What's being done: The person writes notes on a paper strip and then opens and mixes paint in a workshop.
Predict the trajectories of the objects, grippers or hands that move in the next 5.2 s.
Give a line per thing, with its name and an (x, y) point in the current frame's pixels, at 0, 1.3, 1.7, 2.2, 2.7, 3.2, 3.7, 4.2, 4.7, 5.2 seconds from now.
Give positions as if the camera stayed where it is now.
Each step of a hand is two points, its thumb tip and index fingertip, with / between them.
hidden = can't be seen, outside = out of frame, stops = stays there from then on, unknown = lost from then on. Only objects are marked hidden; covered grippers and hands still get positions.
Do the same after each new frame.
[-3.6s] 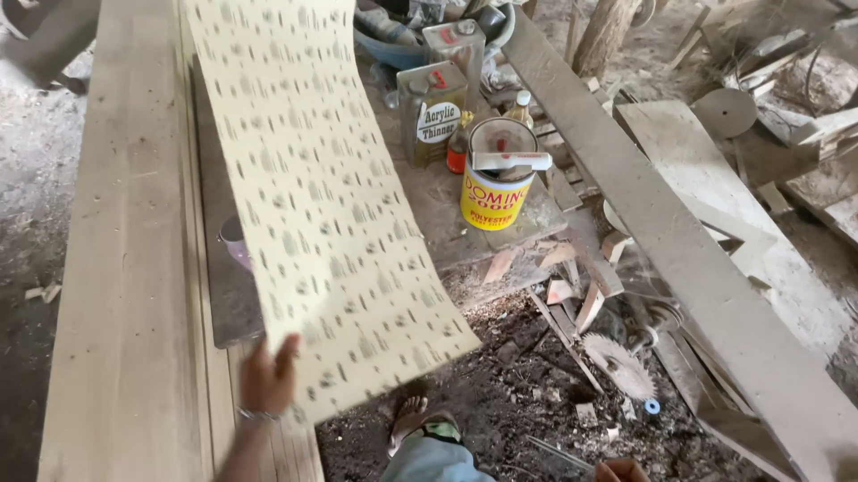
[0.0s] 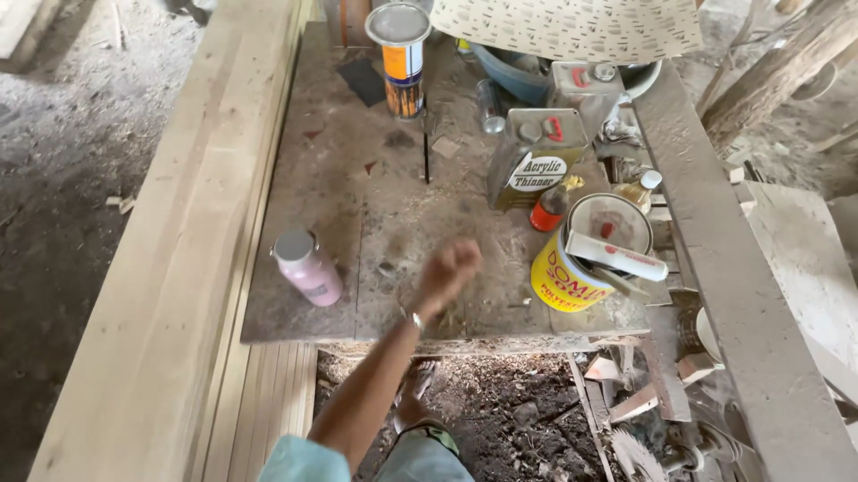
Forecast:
stack of round metal lids: (398, 23) (421, 29) (518, 81) (504, 143) (534, 138) (651, 139) (594, 215) (642, 316) (665, 267) (604, 267)
can lid with red blob: (609, 226) (609, 226) (609, 226) (594, 237) (606, 247) (710, 333) (669, 368) (619, 349) (608, 338) (647, 318)
white hardener tube: (615, 256) (615, 256) (615, 256) (615, 256) (609, 260) (704, 356) (662, 391) (599, 357) (586, 334) (623, 317)
wooden stirring stick: (619, 283) (619, 283) (619, 283) (619, 283) (619, 283) (619, 283) (619, 283) (615, 297) (638, 232) (598, 249)
left hand: (485, 253)/(472, 271) (392, 9)/(406, 11) (485, 60)/(501, 75) (463, 151)/(466, 163) (491, 171)/(491, 175) (606, 244)/(618, 240) (523, 225)/(543, 200) (561, 326)/(601, 294) (578, 260)/(610, 246) (552, 272)/(573, 257)

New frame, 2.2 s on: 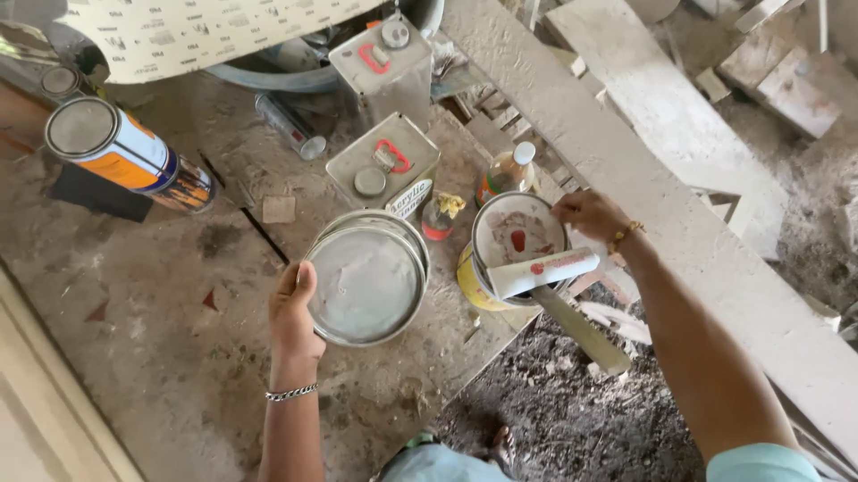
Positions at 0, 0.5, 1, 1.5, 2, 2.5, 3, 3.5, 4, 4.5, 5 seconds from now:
stack of round metal lids: (366, 281) (407, 263) (612, 256) (570, 369) outside (735, 460) (624, 437) (566, 441) (530, 447) (504, 420) (521, 411)
can lid with red blob: (519, 237) (538, 242) (679, 273) (650, 312) (585, 295) (570, 288) (619, 297) stops
white hardener tube: (543, 272) (560, 279) (695, 316) (663, 353) (576, 322) (550, 303) (599, 317) stops
wooden stirring stick: (581, 329) (581, 329) (581, 329) (581, 329) (603, 362) (622, 355) (569, 356) (636, 300) (827, 265) (676, 323) (652, 311)
thin metal rod: hidden hidden hidden hidden hidden hidden hidden hidden hidden (608, 384) (582, 377)
left hand: (307, 264)/(321, 264) (363, 266)/(365, 260) (556, 283)/(568, 274) (458, 348)/(468, 318) (558, 397)/(575, 330) (554, 365)/(580, 323) (518, 356)/(529, 321) (490, 364)/(500, 315) (450, 359)/(449, 306) (431, 346)/(439, 343) (443, 344)/(452, 332)
right hand: (555, 213)/(555, 212) (578, 222)/(573, 226) (738, 274)/(730, 280) (695, 312)/(686, 322) (622, 307)/(614, 313) (591, 314)/(587, 318) (552, 372)/(548, 316) (570, 298)/(565, 276) outside (667, 361)/(660, 350) (637, 349)/(630, 340)

